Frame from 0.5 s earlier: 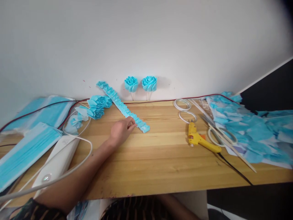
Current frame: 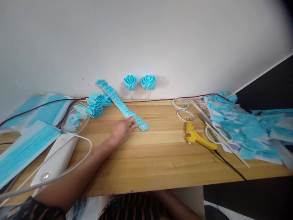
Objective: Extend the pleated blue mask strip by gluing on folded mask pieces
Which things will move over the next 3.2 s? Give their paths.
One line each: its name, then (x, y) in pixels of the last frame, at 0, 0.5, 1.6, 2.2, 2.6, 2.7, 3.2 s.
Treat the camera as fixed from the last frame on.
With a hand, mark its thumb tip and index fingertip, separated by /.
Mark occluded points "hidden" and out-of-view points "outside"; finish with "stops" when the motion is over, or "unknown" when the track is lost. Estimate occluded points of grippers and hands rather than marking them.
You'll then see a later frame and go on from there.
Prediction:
left hand: (136, 124)/(134, 126) (138, 125)/(130, 133) (102, 92)/(105, 85) (92, 85)/(98, 82) (95, 84)/(101, 81) (96, 85)/(102, 83) (108, 90)/(109, 87)

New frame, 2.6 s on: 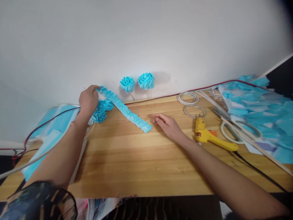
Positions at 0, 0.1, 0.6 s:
left hand: (95, 92)/(100, 88) (96, 92)/(102, 89) (107, 95)/(110, 92)

